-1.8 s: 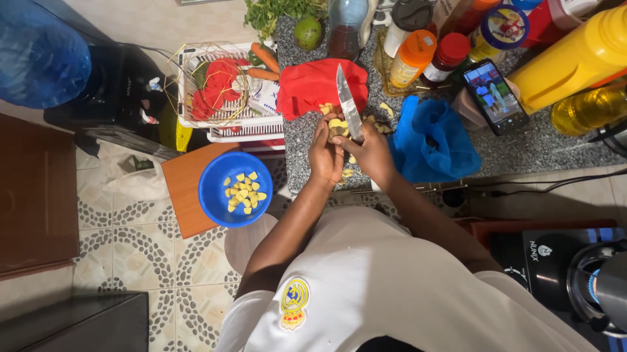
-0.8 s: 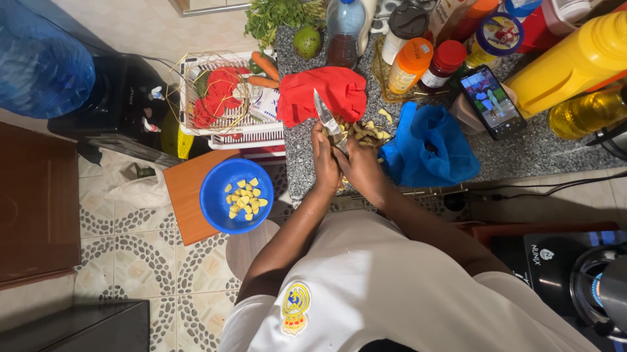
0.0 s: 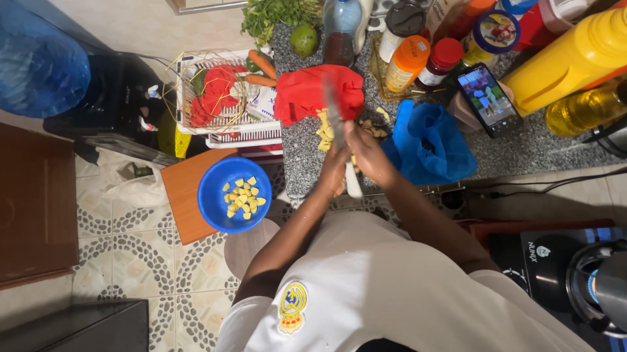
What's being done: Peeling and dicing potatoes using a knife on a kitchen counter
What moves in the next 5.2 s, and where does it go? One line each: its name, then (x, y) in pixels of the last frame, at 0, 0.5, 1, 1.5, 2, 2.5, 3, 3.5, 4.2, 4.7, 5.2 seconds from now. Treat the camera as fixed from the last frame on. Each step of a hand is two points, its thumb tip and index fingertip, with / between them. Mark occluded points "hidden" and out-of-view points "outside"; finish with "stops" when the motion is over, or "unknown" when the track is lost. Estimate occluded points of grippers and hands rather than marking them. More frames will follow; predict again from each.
kitchen knife with white handle: (340, 137) (324, 144) (324, 144) (325, 140) (347, 136) (376, 119) (356, 136) (355, 140) (341, 139) (341, 134) (344, 142)
left hand: (345, 139)/(346, 136) (342, 141)/(342, 140) (343, 142)/(342, 143) (343, 140)/(343, 140) (369, 141)/(362, 142) (335, 130)/(345, 126) (320, 127)/(341, 128) (317, 129)/(338, 131) (317, 131)/(333, 127) (319, 130)/(333, 124) (317, 124)/(334, 128)
right hand: (351, 120)/(336, 137) (543, 112)/(532, 140) (534, 113)/(514, 119) (537, 110)/(517, 118) (347, 137)/(348, 134) (374, 112)/(369, 118) (343, 145)/(350, 148) (339, 146)/(352, 158) (331, 139)/(346, 152) (344, 137)/(348, 162) (332, 149)/(354, 159)

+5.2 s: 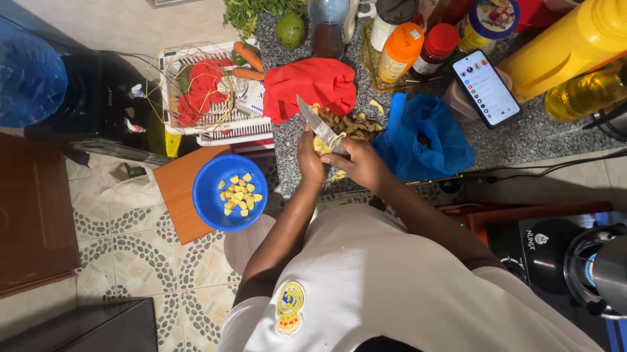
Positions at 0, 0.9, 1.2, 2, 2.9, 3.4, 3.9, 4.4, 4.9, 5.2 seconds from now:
kitchen knife with white handle: (334, 142) (325, 144) (322, 147) (341, 136) (322, 140) (333, 134) (333, 141) (324, 142) (316, 148) (317, 150)
left hand: (306, 123)/(324, 126) (302, 127)/(317, 128) (301, 131)/(320, 129) (324, 128)/(330, 131) (312, 136)/(325, 137) (320, 129)/(330, 133) (311, 127)/(321, 125) (310, 130)/(318, 125) (307, 136)/(316, 133) (304, 134)/(318, 134)
right hand: (322, 149)/(346, 159) (319, 157)/(341, 161) (322, 158)/(341, 163) (327, 154)/(348, 151) (321, 152)/(334, 155) (335, 140)/(347, 160) (320, 139)/(341, 157) (325, 151)/(342, 161) (319, 161)/(335, 162) (323, 159)/(334, 169)

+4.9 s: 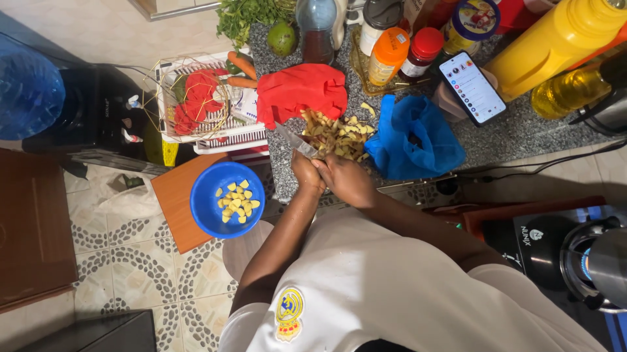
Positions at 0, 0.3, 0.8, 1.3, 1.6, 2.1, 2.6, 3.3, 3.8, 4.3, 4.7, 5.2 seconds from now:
kitchen knife with white handle: (311, 153) (312, 154) (344, 138) (337, 146) (334, 150) (325, 147) (327, 146) (316, 151) (339, 138) (335, 148) (324, 152) (333, 143)
left hand: (302, 141)/(311, 138) (299, 139)/(313, 138) (297, 133)/(324, 139) (306, 130)/(325, 145) (313, 128)/(324, 140) (299, 133)/(313, 132) (296, 133)/(316, 135) (298, 139)/(310, 135) (311, 124)/(322, 127) (320, 139)/(329, 141) (310, 138)/(323, 141) (312, 131)/(323, 137)
right hand: (314, 165)/(330, 166) (318, 163)/(329, 173) (329, 153)/(340, 154) (324, 167)/(338, 157) (319, 164)/(338, 165) (320, 158)/(339, 164) (315, 150)/(337, 161) (322, 166)/(333, 164) (324, 150)/(339, 154) (323, 157)/(338, 153) (319, 161)/(337, 164) (317, 148)/(331, 160)

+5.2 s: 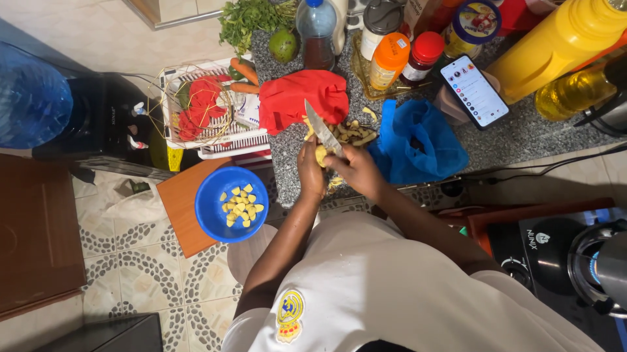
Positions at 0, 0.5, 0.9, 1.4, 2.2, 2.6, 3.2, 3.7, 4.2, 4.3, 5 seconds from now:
kitchen knife with white handle: (333, 146) (331, 148) (323, 154) (340, 141) (323, 151) (344, 131) (310, 163) (310, 164) (312, 160) (311, 159) (307, 160)
partly peeled potato: (322, 154) (321, 155) (322, 155) (322, 154) (318, 158) (329, 189) (319, 186) stops
left hand: (312, 135)/(323, 140) (309, 140)/(320, 147) (306, 141)/(317, 145) (303, 135)/(324, 142) (302, 140)/(314, 137) (340, 177)/(345, 163) (328, 165)/(327, 166) (326, 165)/(326, 167) (329, 163)/(330, 166) (328, 163)/(329, 165) (323, 164)/(320, 165)
right hand: (317, 151)/(331, 163) (320, 159)/(340, 165) (321, 158)/(334, 180) (331, 153)/(338, 163) (329, 151)/(339, 179) (348, 134)/(337, 142) (344, 143)/(344, 144) (383, 157)/(371, 124) (395, 131)/(399, 141) (392, 130)/(397, 144) (441, 104)/(476, 87)

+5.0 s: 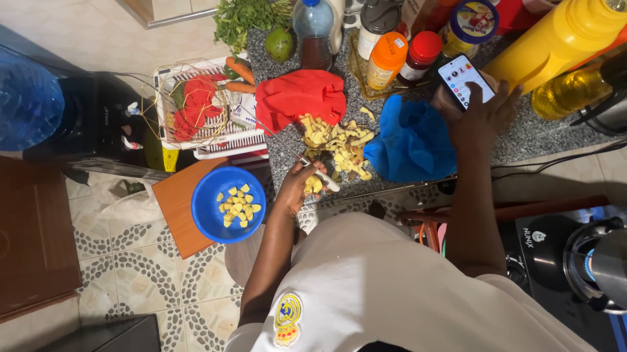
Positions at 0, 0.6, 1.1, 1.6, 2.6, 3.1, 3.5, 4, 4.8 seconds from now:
kitchen knife with white handle: (303, 160) (324, 157) (375, 106) (335, 139) (326, 154) (321, 158) (309, 159) (324, 156) (312, 164)
partly peeled potato: (312, 184) (333, 181) (326, 156) (324, 158) (319, 164) (313, 165) (316, 167) (318, 170) (315, 175)
left hand: (318, 164)/(316, 165) (343, 159)/(338, 154) (321, 139)/(331, 136) (308, 137)/(327, 147) (308, 152)/(319, 151) (303, 154)/(313, 147) (298, 158)/(307, 148) (312, 153)/(319, 154) (296, 160)/(307, 154)
right hand: (436, 103)/(471, 86) (349, 149)/(354, 127) (369, 114)/(357, 112) (343, 147)/(340, 145) (317, 167)/(324, 165) (316, 169)/(331, 174) (312, 171)/(326, 170) (315, 164)/(331, 172) (315, 177)/(331, 175)

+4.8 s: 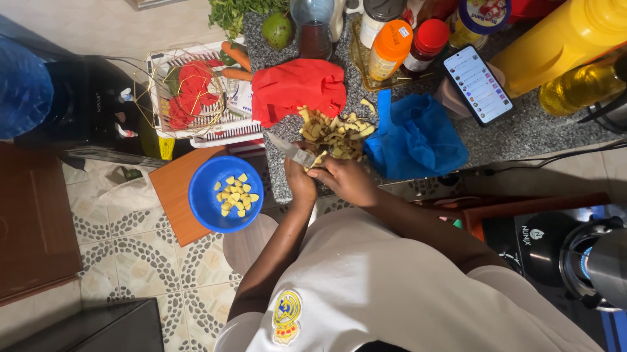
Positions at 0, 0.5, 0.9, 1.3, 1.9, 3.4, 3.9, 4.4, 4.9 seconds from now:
kitchen knife with white handle: (308, 159) (303, 154) (313, 148) (328, 132) (329, 132) (334, 152) (331, 154) (324, 158) (319, 153)
partly peeled potato: (311, 171) (310, 161) (309, 153) (312, 146) (315, 147) (317, 159) (319, 161) (314, 164) (314, 160)
left hand: (291, 156)/(303, 149) (286, 156)/(298, 147) (293, 144)/(303, 136) (289, 134)/(307, 133) (294, 134)/(317, 134) (301, 137)/(318, 145) (309, 143)/(320, 143) (303, 148)/(317, 145) (296, 151)/(310, 149)
right hand: (310, 174)/(327, 172) (308, 168)/(316, 159) (322, 142)/(328, 169) (343, 144)/(337, 165) (329, 138)/(328, 144) (318, 171)/(334, 153) (317, 169)/(334, 163) (321, 169)/(335, 165) (327, 153)/(334, 179)

